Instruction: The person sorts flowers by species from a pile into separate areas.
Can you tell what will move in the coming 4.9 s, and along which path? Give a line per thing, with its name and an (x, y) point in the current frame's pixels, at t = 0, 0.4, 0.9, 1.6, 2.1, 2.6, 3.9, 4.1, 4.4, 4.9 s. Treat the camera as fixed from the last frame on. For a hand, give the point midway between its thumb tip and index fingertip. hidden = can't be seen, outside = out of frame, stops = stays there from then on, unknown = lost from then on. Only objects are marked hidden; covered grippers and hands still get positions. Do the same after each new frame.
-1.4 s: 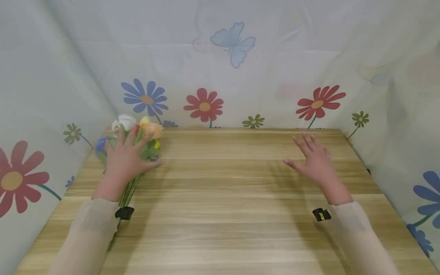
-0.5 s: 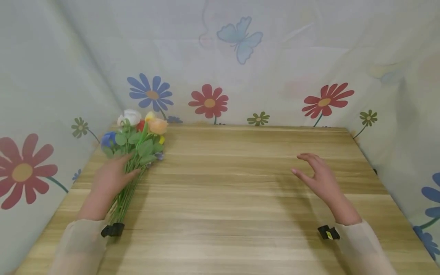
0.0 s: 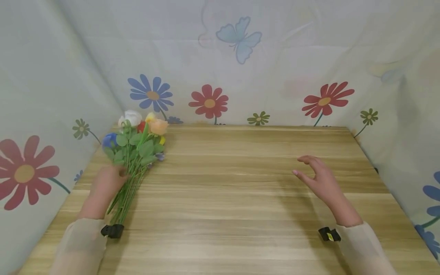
peach rose: (146, 150) (146, 151) (139, 146) (143, 134) (178, 131) (202, 133) (222, 133) (228, 132) (243, 131) (283, 128)
left hand: (127, 172) (128, 175) (128, 178) (144, 158) (175, 155) (197, 158) (217, 156) (210, 158) (189, 158) (146, 159)
right hand: (290, 165) (287, 167) (287, 169) (270, 164) (246, 164) (222, 164) (215, 165) (223, 164) (239, 162) (275, 161)

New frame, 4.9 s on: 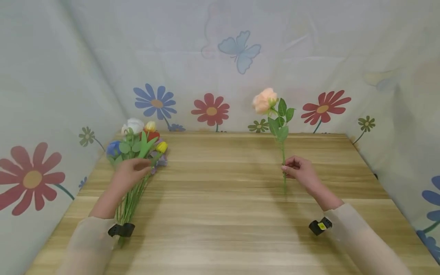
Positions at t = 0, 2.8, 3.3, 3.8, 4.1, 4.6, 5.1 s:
peach rose: (283, 134) hidden hidden (363, 168) stops
yellow-orange tulip: (144, 150) (144, 150) (141, 149) (143, 147) (150, 140) (162, 137) (180, 138)
left hand: (150, 164) (123, 185) (124, 183) (130, 177) (139, 173) (156, 168) (174, 166)

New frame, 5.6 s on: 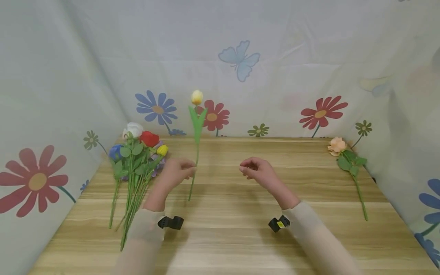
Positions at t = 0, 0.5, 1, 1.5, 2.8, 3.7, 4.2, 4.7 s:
yellow-orange tulip: (197, 141) (214, 139) (222, 141) (227, 143) (267, 167) (282, 172) stops
left hand: (192, 167) (209, 166) (219, 169) (222, 169) (153, 178) (136, 185) (129, 184) (127, 188)
right hand: (236, 166) (223, 164) (220, 159) (223, 160) (264, 180) (280, 183) stops

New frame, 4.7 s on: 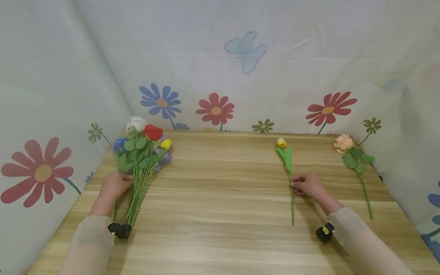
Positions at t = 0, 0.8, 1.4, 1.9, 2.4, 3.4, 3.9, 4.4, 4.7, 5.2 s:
white rose: (135, 149) (129, 143) (136, 135) (148, 131) (166, 128) (211, 131) (218, 134) (221, 135) (223, 135) (242, 136)
left hand: (131, 182) (125, 179) (133, 168) (145, 163) (166, 159) (209, 159) (216, 160) (219, 160) (220, 159) (196, 162)
right hand: (286, 182) (283, 182) (283, 179) (278, 166) (263, 160) (221, 166) (217, 168) (219, 169) (222, 167) (243, 167)

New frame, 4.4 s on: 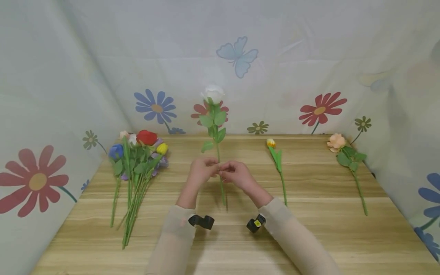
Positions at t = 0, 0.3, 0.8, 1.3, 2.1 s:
white rose: (216, 137) (218, 137) (237, 137) (261, 135) (310, 138)
left hand: (215, 163) (217, 162) (192, 165) (168, 166) (125, 176)
right hand: (216, 171) (218, 169) (239, 168) (263, 166) (310, 171)

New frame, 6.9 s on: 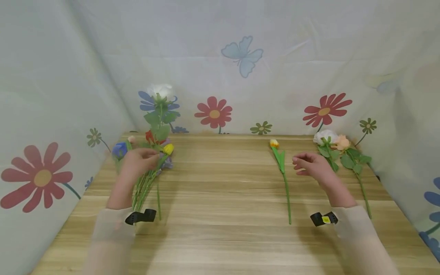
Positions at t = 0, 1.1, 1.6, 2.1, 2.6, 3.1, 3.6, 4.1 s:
white rose: (159, 136) (205, 140) (215, 141) (217, 142) (218, 141) (237, 139) (270, 141) (299, 144)
left hand: (156, 154) (200, 154) (211, 157) (213, 156) (214, 155) (200, 158) (169, 161) (148, 171)
right hand: (286, 158) (232, 167) (216, 172) (213, 176) (216, 175) (236, 171) (271, 172) (297, 176)

